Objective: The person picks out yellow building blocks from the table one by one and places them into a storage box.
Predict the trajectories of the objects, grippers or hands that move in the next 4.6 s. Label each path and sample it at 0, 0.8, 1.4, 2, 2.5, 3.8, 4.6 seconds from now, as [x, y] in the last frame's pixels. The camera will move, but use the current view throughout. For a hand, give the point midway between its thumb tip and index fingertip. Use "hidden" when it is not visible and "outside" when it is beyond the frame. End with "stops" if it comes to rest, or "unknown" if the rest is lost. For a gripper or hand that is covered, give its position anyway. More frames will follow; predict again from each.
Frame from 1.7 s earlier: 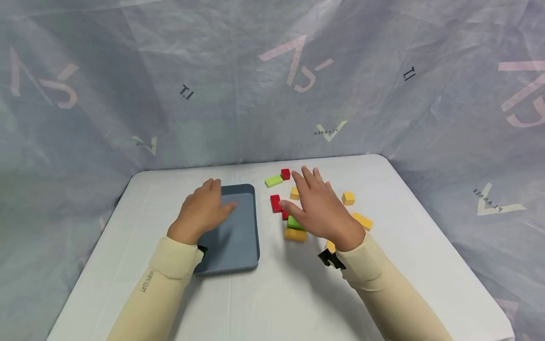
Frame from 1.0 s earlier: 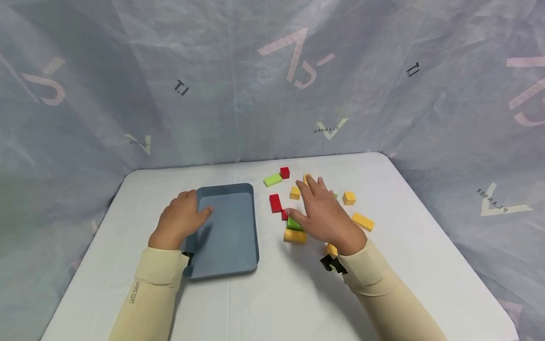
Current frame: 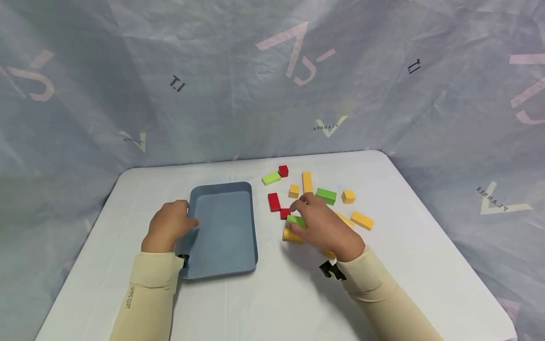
yellow cylinder block: [293, 236] [293, 236] [292, 235] [292, 235] [292, 234] [282, 227] [259, 225]
left hand: [192, 217] [187, 226] [185, 227] [186, 228] [186, 229] [179, 228] [179, 229]
right hand: [290, 220] [294, 230] [294, 234] [294, 236] [294, 237] [285, 229] [264, 225]

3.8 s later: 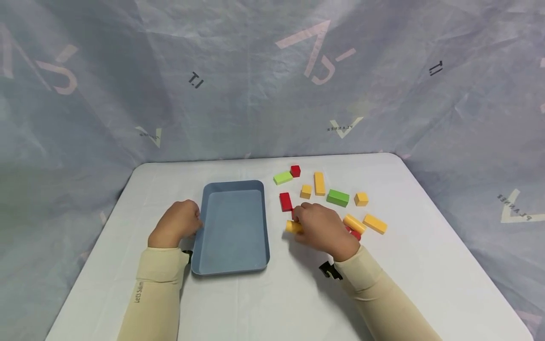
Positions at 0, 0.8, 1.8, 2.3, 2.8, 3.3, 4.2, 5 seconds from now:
yellow cylinder block: [295, 227] [273, 224] [256, 227] [249, 230] [249, 233] [248, 236] [250, 240] [250, 240]
right hand: [299, 229] [278, 225] [260, 228] [253, 232] [252, 235] [251, 237] [253, 228] [265, 211]

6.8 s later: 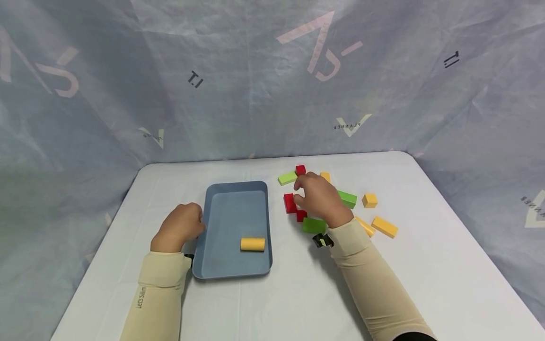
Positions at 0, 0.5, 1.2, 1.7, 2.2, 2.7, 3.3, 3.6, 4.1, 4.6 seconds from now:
small yellow cube block: [310, 193] [310, 193] [310, 193] [310, 193] [308, 195] [308, 197] [308, 196] [308, 194] [304, 190] [300, 188]
right hand: [297, 195] [302, 193] [304, 195] [305, 196] [307, 197] [307, 196] [307, 195] [308, 193] [303, 189] [299, 187]

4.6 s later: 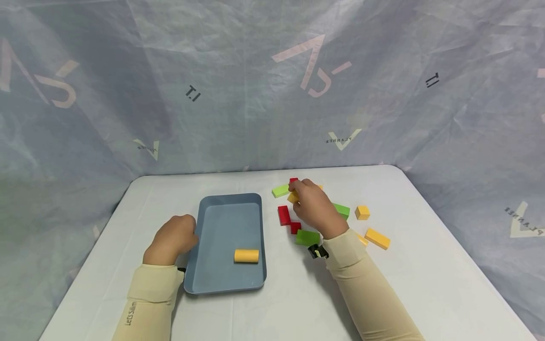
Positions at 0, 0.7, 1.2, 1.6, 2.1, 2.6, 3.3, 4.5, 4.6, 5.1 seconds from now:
small yellow cube block: [294, 198] [279, 202] [275, 207] [270, 210] [264, 215] [262, 218] [256, 225] [246, 245] stops
right hand: [293, 197] [282, 201] [276, 207] [272, 210] [263, 219] [261, 221] [256, 227] [246, 248] stops

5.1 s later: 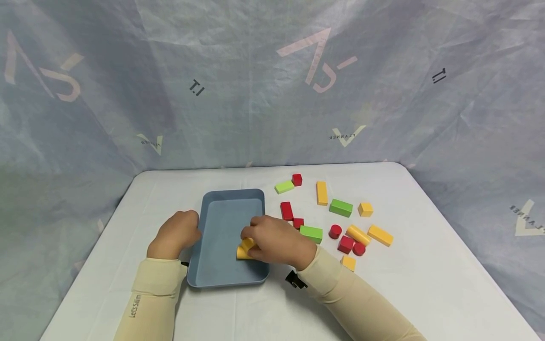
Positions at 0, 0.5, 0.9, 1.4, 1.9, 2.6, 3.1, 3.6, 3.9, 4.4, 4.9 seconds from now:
small yellow cube block: [248, 243] [249, 241] [251, 235] [254, 227] stops
right hand: [248, 247] [249, 246] [252, 242] [258, 231] [267, 222] [283, 208] [291, 202] [299, 198] [302, 197] [305, 196] [307, 196]

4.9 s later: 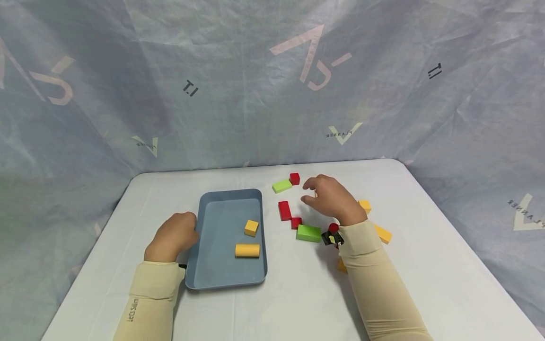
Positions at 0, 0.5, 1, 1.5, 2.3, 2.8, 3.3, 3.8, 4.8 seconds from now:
right hand: [304, 195] [305, 197] [307, 198] [307, 200] [307, 204] [307, 207] [308, 207] [310, 207] [314, 198]

